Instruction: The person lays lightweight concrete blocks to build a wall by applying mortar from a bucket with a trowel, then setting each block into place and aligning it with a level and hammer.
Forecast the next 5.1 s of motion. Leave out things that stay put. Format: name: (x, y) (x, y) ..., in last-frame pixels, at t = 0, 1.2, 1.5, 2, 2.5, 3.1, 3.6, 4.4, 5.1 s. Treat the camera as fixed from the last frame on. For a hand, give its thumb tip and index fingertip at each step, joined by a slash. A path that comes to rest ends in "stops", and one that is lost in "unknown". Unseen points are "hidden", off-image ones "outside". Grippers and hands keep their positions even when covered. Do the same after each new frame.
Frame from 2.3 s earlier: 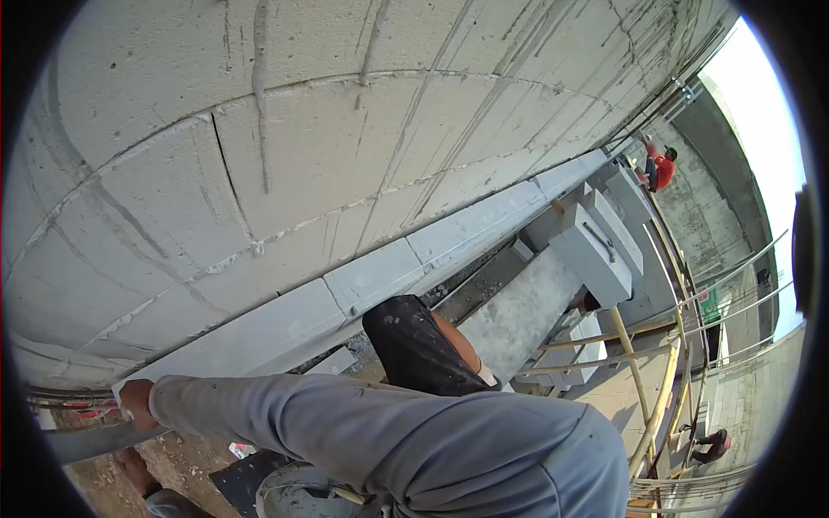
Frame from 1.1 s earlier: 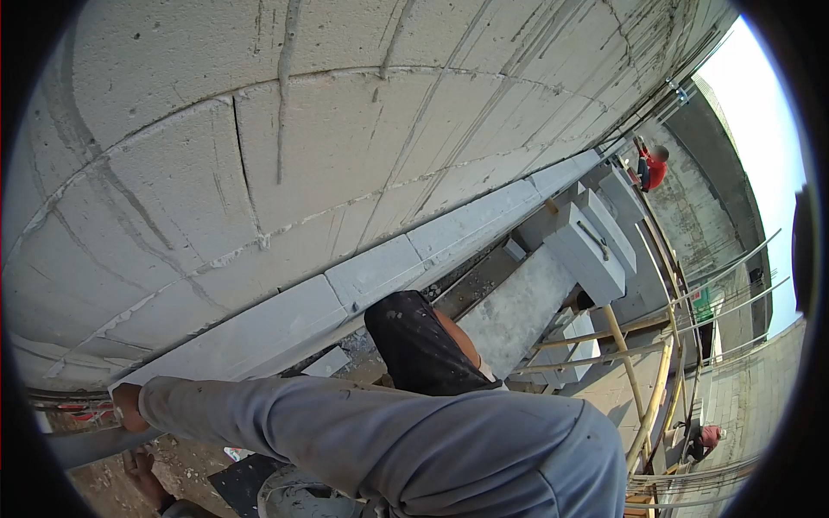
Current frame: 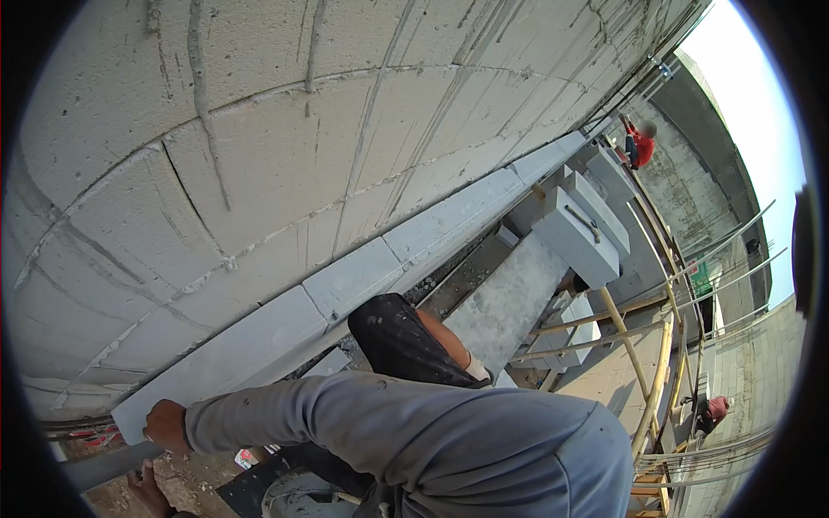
thin white string line: (389, 285) (387, 285) (388, 297) (395, 268) (394, 268) (393, 267) (392, 269) (287, 357) (281, 349)
left hand: (144, 459)/(137, 460) (137, 471)/(135, 465) (134, 468)/(132, 464) (130, 463)/(128, 460) (127, 465)/(126, 462) (125, 464)/(126, 462) (129, 467)/(131, 466) (140, 474)/(139, 466) (124, 468)/(119, 458)
right hand: (172, 445)/(163, 436) (167, 446)/(155, 434) (180, 445)/(168, 433) (187, 432)/(181, 423) (179, 433)/(172, 424) (174, 430)/(168, 421) (185, 439)/(175, 430) (167, 492)/(151, 475) (144, 498)/(147, 489)

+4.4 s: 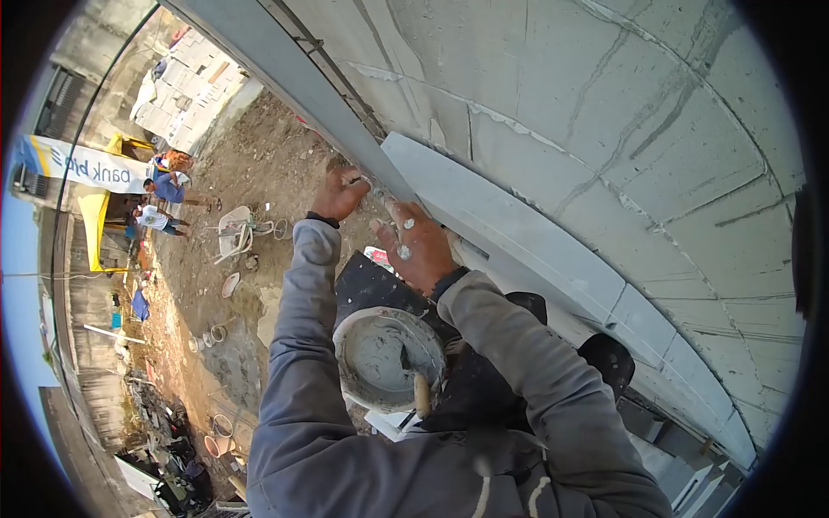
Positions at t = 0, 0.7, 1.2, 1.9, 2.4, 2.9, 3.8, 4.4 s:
thin white string line: (596, 315) (600, 306) (605, 304) (662, 350) (660, 344) (658, 339) stops
left hand: (363, 184)/(369, 180) (356, 165)/(362, 156) (345, 156)/(351, 143) (309, 161)/(309, 149) unknown
right hand: (381, 227)/(389, 204) (362, 203)/(372, 204) (349, 198)/(355, 196) (448, 279)/(451, 272) unknown

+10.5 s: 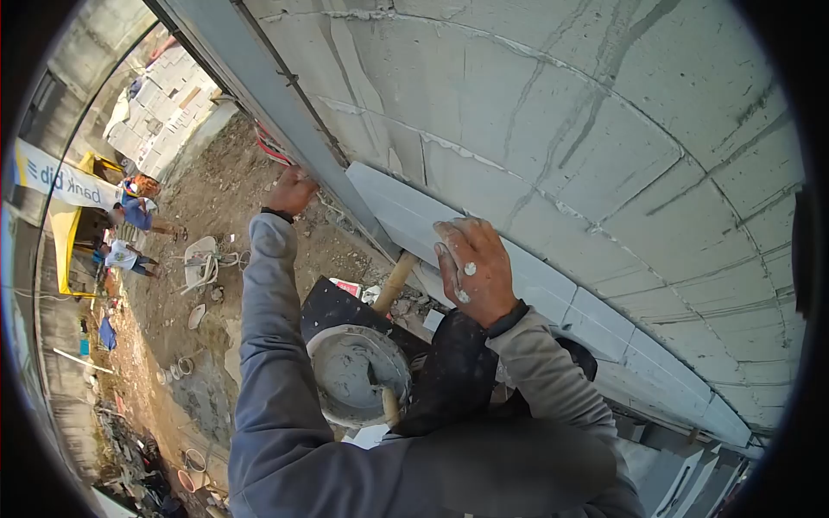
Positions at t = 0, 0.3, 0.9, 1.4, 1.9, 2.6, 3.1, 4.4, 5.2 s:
thin white string line: (570, 306) (567, 304) (568, 302) (568, 301) (567, 302) (569, 305) (568, 307) (652, 367) (658, 377)
left hand: (315, 184)/(321, 177) (316, 181)/(322, 172) (314, 181)/(323, 171) (314, 183)/(322, 171) (313, 179)/(318, 169) (319, 183)/(320, 179) (309, 179)/(307, 172) (345, 189)/(326, 183) (343, 195)/(309, 178)
right hand: (443, 247)/(442, 226) (443, 235)/(442, 225) (448, 234)/(445, 228) (446, 234)/(442, 224) (440, 227)/(435, 221) (417, 239)/(410, 210) (349, 228)/(339, 205) (347, 157)/(343, 147) (344, 162)/(335, 157)

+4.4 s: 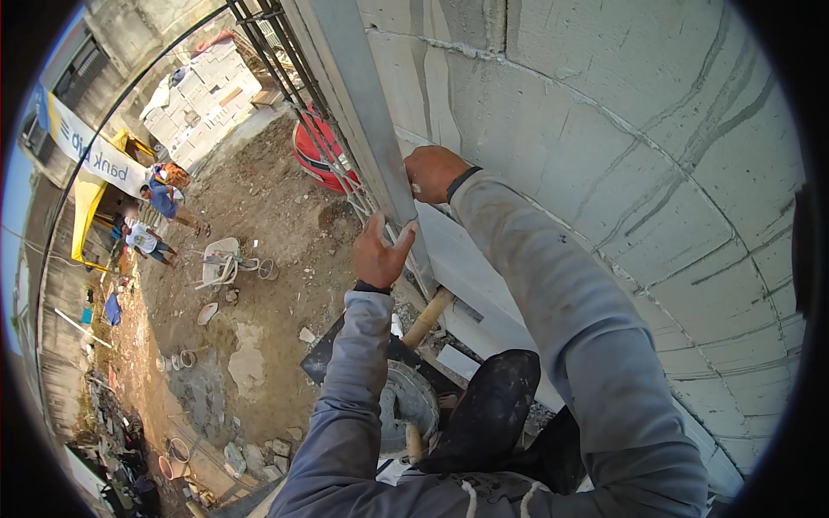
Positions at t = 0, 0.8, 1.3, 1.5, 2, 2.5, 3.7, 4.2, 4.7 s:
thin white string line: (680, 421) (685, 429) (684, 427) (681, 422) (676, 419) (607, 366) (715, 475) stops
left hand: (414, 227)/(393, 216) (412, 232)/(379, 210) (412, 232)/(380, 218) (412, 230)/(380, 217) (408, 238)/(385, 215) (390, 241)/(389, 219) (606, 491)/(587, 480) unknown
right hand: (419, 193)/(415, 182) (414, 198)/(404, 190) (420, 204)/(402, 202) (419, 212)/(404, 208) (394, 236)/(417, 213) (393, 229)/(411, 208) (720, 470)/(732, 423) unknown

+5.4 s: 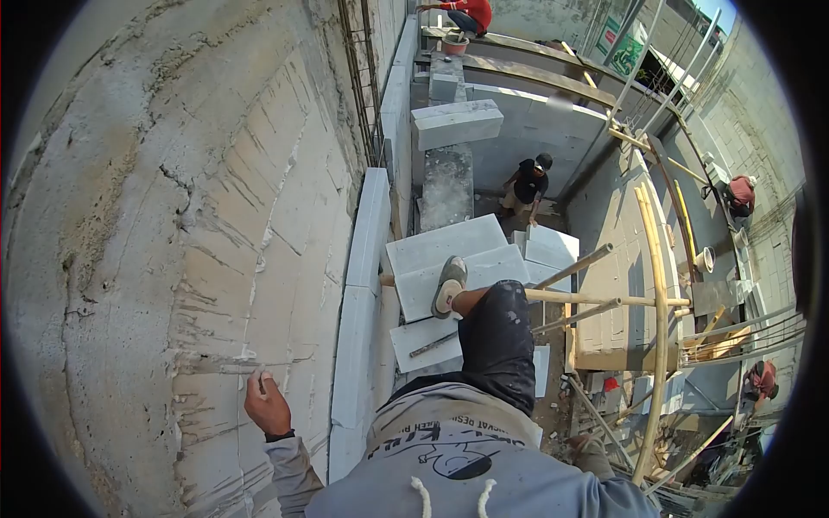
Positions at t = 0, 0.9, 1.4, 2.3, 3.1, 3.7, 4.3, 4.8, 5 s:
left hand: (260, 376)/(258, 369) (282, 154)/(278, 173) (276, 191)/(269, 202) (410, 75)/(412, 80) (415, 16)/(415, 20) outside/(411, 2) (438, 7)/(437, 10) outside outside/(460, 2)
right hand: (564, 441)/(572, 440) outside outside (477, 74)/(481, 78) (495, 41)/(496, 44) (487, 10)/(488, 13) (497, 12)/(500, 14) (498, 12)/(500, 15) (505, 14)/(507, 17)

